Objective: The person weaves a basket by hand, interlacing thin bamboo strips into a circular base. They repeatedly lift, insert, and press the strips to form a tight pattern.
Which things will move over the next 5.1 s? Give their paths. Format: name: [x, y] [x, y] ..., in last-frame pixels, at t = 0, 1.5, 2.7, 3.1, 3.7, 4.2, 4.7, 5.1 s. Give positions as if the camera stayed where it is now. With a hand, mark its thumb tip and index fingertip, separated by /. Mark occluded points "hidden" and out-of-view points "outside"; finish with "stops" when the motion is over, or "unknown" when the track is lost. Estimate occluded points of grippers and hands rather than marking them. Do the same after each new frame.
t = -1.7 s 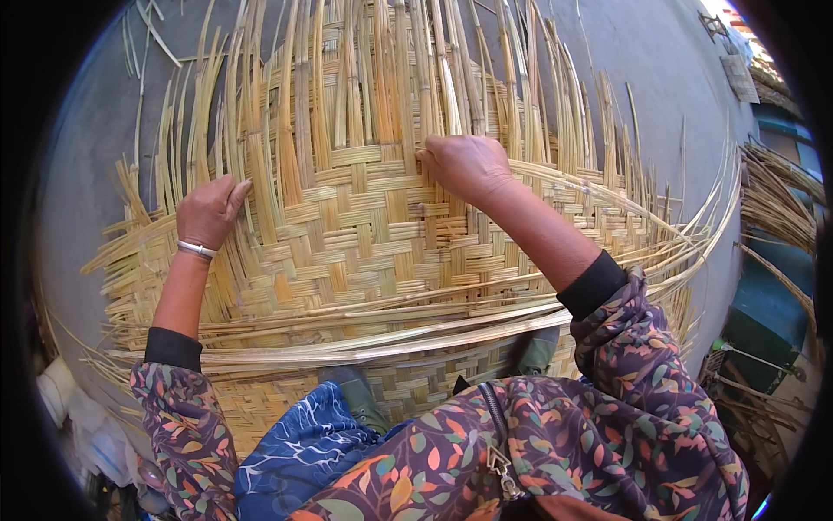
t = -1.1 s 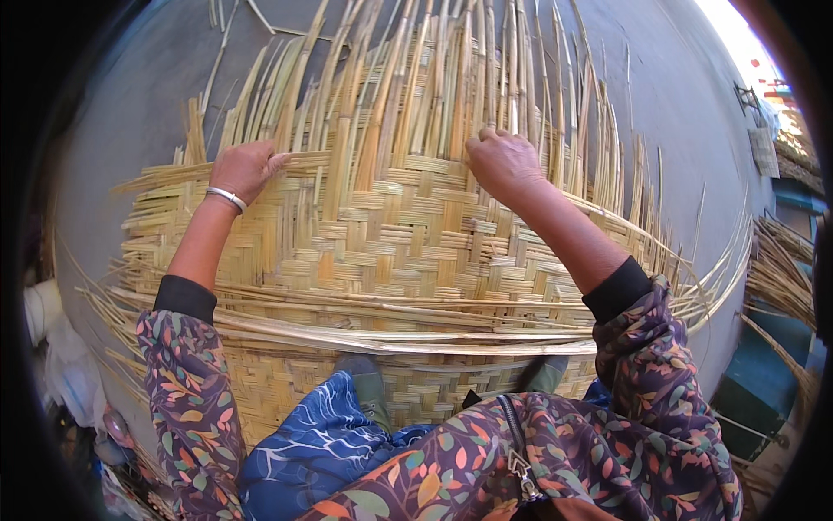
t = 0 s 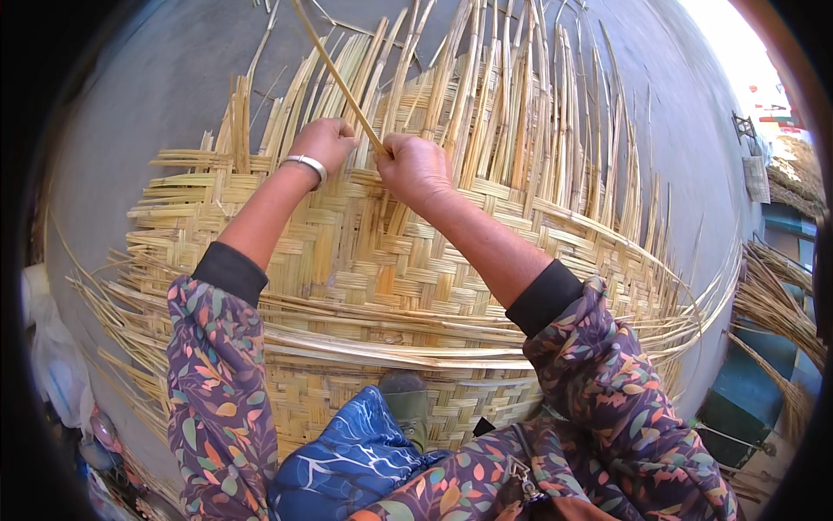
flat split bamboo strip: [341, 81] [359, 89] [244, 157] [233, 158] [232, 158] [243, 153] [258, 154] [258, 154]
left hand: [356, 142]/[348, 138] [371, 133]/[378, 129] [317, 153]/[318, 146] [318, 153]/[320, 146] [320, 156]/[321, 147] [332, 174]/[329, 161] [356, 211]/[344, 210] [360, 208]/[343, 207]
right hand: [379, 157]/[385, 159] [381, 159]/[386, 155] [382, 131]/[393, 125] [382, 129]/[390, 134] [381, 141]/[393, 146] [380, 142]/[382, 142] [376, 150]/[382, 157] [373, 147]/[379, 155]

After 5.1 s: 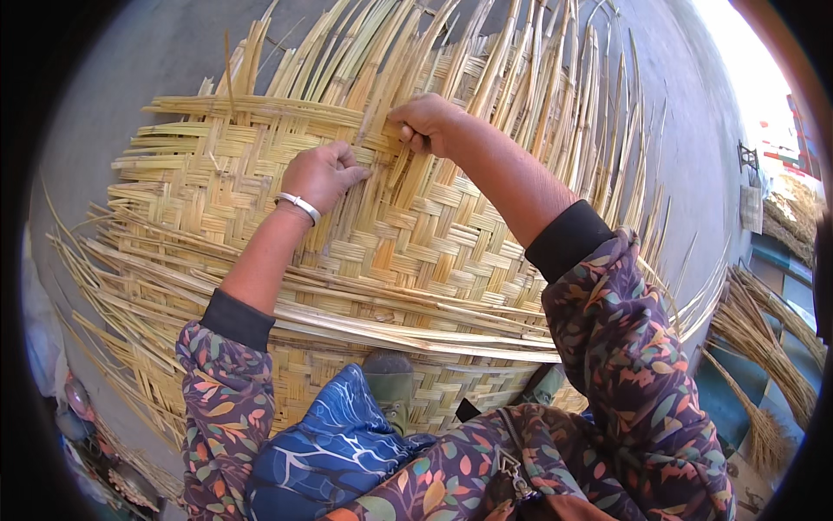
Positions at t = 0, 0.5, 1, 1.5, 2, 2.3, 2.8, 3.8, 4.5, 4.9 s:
flat split bamboo strip: [260, 111] [260, 111] [260, 111] [260, 111] [260, 111] [260, 111] [260, 111] [250, 92] [314, 42] [350, 27]
left hand: [366, 174]/[347, 172] [369, 172]/[342, 171] [376, 171]/[347, 171] [372, 168]/[352, 168] [374, 169]/[349, 170] [369, 172]/[345, 170] [314, 124]/[307, 132] [258, 89]/[270, 85] [318, 76]/[309, 76] [344, 88]/[322, 69]
right hand: [388, 113]/[393, 122] [389, 114]/[392, 117] [393, 119]/[390, 115] [390, 109]/[391, 112] [393, 110]/[391, 112] [389, 117]/[391, 114] [401, 147]/[396, 127] [332, 125]/[340, 122] [340, 105]/[349, 108] [350, 104]/[356, 108]

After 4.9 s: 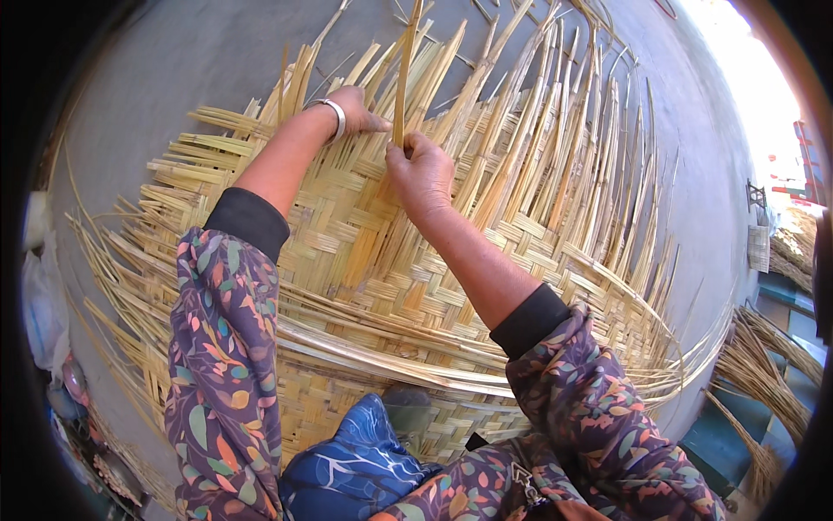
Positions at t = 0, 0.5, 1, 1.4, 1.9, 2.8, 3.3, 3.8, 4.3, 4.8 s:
flat split bamboo strip: [404, 76] [419, 73] [423, 86] [330, 73] [340, 65] [342, 57] [344, 57] [344, 54] [340, 54] [300, 82]
left hand: [385, 129]/[364, 106] [383, 124]/[384, 120] [381, 124]/[380, 120] [358, 119]/[369, 112] [290, 112]/[292, 106] [327, 109]/[318, 110] [317, 87]/[304, 89] [318, 92]/[301, 95] [329, 111]/[317, 110] [309, 93]/[314, 88]
right hand: [393, 147]/[397, 151] [392, 146]/[402, 152] [396, 151]/[402, 157] [377, 158]/[380, 149] [382, 157]/[391, 154] [383, 158]/[391, 153] [383, 158]/[392, 156] [383, 158]/[392, 156] [383, 159]/[387, 154] [378, 164]/[380, 159]

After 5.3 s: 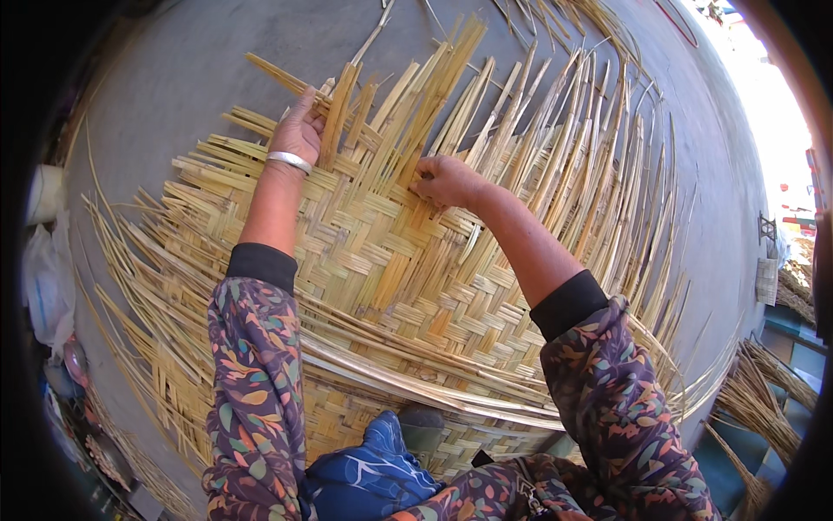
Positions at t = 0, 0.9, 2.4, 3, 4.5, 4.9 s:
flat split bamboo strip: [319, 99] [326, 103] [313, 134] [301, 138] [319, 139] [321, 138]
left hand: [313, 92]/[320, 92] [314, 87]/[316, 86] [316, 157]/[300, 140] [352, 190]/[358, 164] [360, 177]/[369, 157] [348, 179]/[359, 165]
right hand: [414, 190]/[416, 185] [416, 178]/[423, 183] [431, 205]/[422, 192] stops

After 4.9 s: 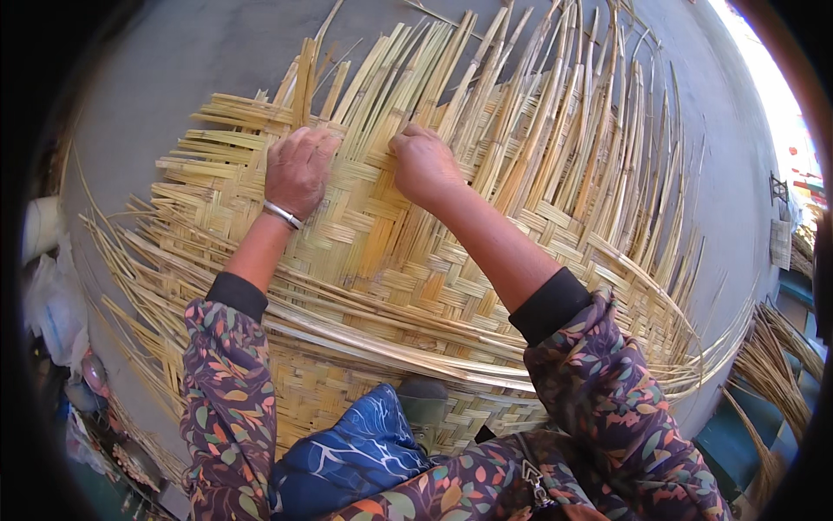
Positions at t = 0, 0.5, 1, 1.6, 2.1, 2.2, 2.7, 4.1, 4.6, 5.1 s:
flat split bamboo strip: [271, 116] [260, 119] [248, 118] [262, 122] [267, 127] [267, 127] [267, 127] hidden hidden hidden
long thin bamboo strip: [640, 274] [640, 274] [640, 274] [640, 274] [640, 274] [640, 274] [640, 274] [711, 334] [721, 356] [723, 373]
left hand: [321, 152]/[330, 136] [291, 100]/[282, 103] [298, 102]/[282, 107] [297, 109]/[275, 112] [325, 134]/[312, 101] [335, 155]/[329, 121] [306, 160]/[301, 135] [695, 305]/[691, 294] [699, 325]/[690, 323] [718, 306]/[712, 308]
right hand: [406, 165]/[395, 153] [380, 152]/[347, 125] [377, 150]/[351, 130] [376, 159]/[343, 131] [372, 168]/[351, 141] [371, 183]/[356, 160] [626, 319]/[618, 298] [702, 317]/[697, 313] [715, 339]/[712, 334] [727, 348]/[726, 341]

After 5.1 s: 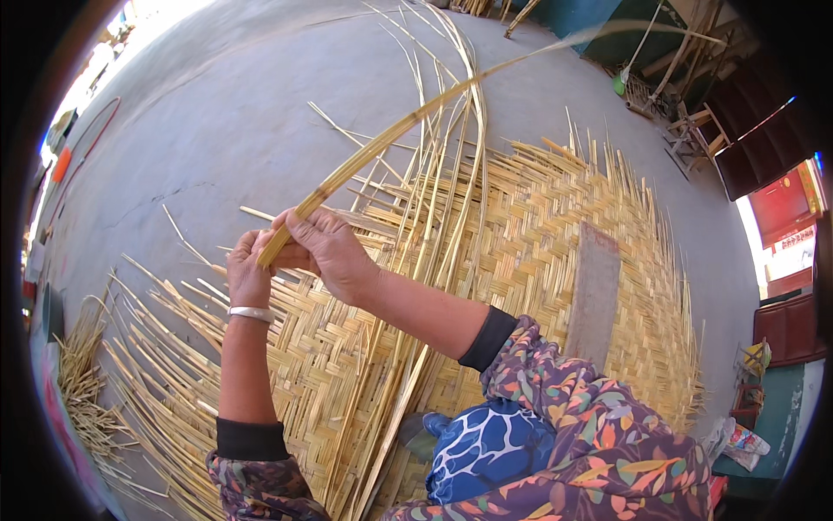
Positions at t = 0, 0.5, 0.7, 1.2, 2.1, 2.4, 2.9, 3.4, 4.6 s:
long thin bamboo strip: [397, 130] [280, 323] [278, 339] [224, 349] [216, 403] [218, 395] [194, 377] [172, 360] [267, 344]
left hand: [263, 227]/[275, 227] [243, 397]/[236, 391] [256, 430]/[249, 422] [250, 431]/[246, 431] [237, 426]/[242, 435] [243, 426]/[245, 426] [245, 429]/[246, 428] [243, 427]/[246, 429] [264, 385]/[256, 381]
right hand: [301, 212]/[287, 224] [338, 340]/[339, 356] [339, 394]/[353, 407] [234, 387]/[240, 384] [192, 381]/[192, 370] [184, 387]/[188, 371] [172, 343]/[184, 347] [143, 338]/[150, 341] [269, 318]/[265, 327]

